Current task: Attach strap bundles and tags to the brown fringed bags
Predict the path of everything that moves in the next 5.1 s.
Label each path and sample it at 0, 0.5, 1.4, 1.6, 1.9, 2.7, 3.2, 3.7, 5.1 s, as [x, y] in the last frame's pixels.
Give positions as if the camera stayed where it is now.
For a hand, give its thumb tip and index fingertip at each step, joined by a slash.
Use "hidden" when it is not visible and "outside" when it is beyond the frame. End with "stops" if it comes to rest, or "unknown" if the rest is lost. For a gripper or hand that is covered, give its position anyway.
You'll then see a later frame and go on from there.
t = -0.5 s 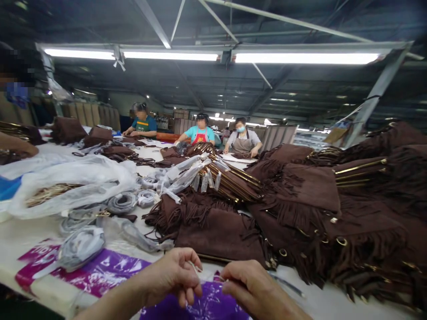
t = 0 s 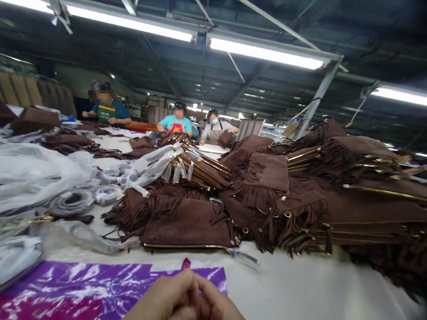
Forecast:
brown paper hang tag with string: hidden hidden [148, 232] [151, 227] [154, 222] hidden hidden [143, 241] [144, 221]
brown fringed bag with gold zipper: [183, 222] [184, 227] [190, 223] [194, 220] [200, 219] [188, 224] stops
left hand: [194, 312]/[194, 312] [140, 259]/[142, 262] [136, 235]/[140, 228] [140, 225]/[144, 227] [135, 229]/[143, 230] [129, 228]/[137, 228] [140, 227]/[139, 234] [137, 212]/[131, 219] [140, 232]/[141, 238]

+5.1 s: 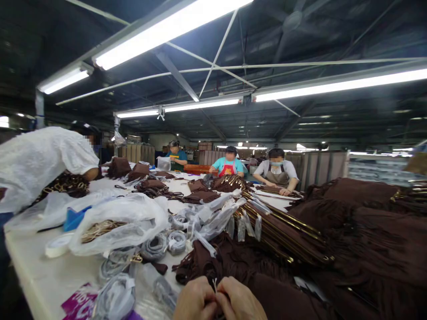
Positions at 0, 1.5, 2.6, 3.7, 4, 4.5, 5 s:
brown paper hang tag with string: [215, 289] outside [210, 300] outside outside stops
left hand: [214, 307]/[216, 318] [216, 297]/[212, 305] [201, 295]/[201, 300] [111, 319]/[122, 297] outside/[128, 299] outside/[157, 295] outside/[156, 294]

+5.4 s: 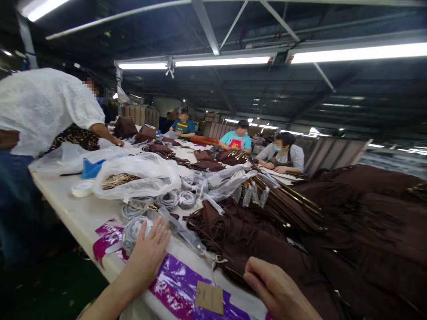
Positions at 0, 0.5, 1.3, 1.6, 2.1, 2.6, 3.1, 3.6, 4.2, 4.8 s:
brown fringed bag with gold zipper: [257, 249] [257, 249] [263, 253] [262, 250] [256, 248] [257, 246] [258, 246] [261, 246] [259, 249] [250, 239]

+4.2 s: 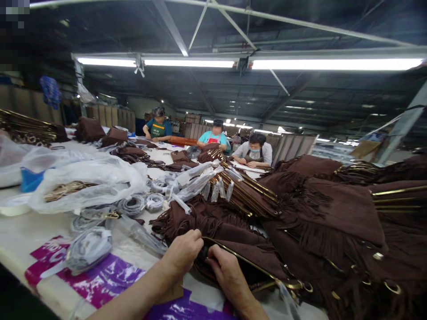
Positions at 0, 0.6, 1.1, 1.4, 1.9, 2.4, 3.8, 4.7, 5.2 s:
brown fringed bag with gold zipper: [230, 244] [219, 236] [225, 243] [229, 248] [236, 257] [237, 253] [238, 248] [239, 245] [229, 238]
coiled strap bundle in grey wrap: [155, 203] [155, 203] [156, 204] [157, 194] [165, 232] [168, 237] [168, 259] stops
left hand: [197, 250]/[202, 256] [193, 246]/[197, 246] [153, 215]/[160, 208] [152, 199]/[158, 199] [163, 234]/[165, 235] [167, 245]/[154, 228] [195, 245]/[201, 239] [228, 270]/[226, 285] [226, 259]/[224, 276]

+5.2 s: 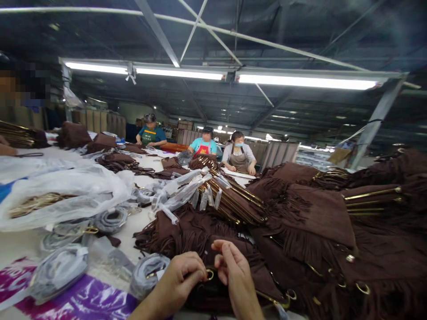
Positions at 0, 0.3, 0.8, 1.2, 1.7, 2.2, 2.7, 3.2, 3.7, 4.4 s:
brown fringed bag with gold zipper: [213, 247] [214, 247] [217, 253] [217, 255] [216, 257] [218, 260] [217, 259] [223, 266] stops
coiled strap bundle in grey wrap: [150, 275] [150, 275] [150, 275] [150, 275] [150, 275] [150, 275] [157, 275] outside outside hidden
left hand: [209, 270]/[206, 289] [209, 273]/[204, 290] [201, 266]/[197, 283] [199, 277]/[195, 292] [199, 278]/[191, 293] [199, 284]/[193, 300] [144, 292]/[158, 279] unknown
right hand: [224, 242]/[213, 244] [205, 256]/[204, 252] [204, 263]/[203, 267] [200, 272]/[200, 278] [201, 277]/[200, 287] [198, 282]/[198, 295] [206, 277]/[199, 269] outside/[206, 310] outside [286, 312]/[266, 294]

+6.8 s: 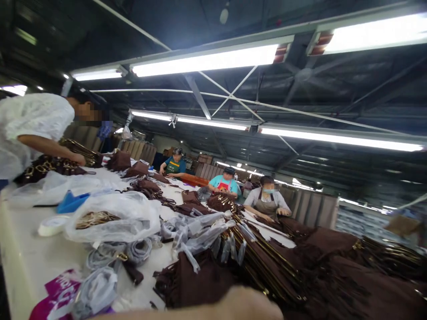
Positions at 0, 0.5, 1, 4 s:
brown fringed bag with gold zipper: [200, 280] [200, 280] [200, 280] outside
left hand: [227, 227]/[230, 223] [189, 217]/[185, 219] [194, 286]/[193, 282] outside

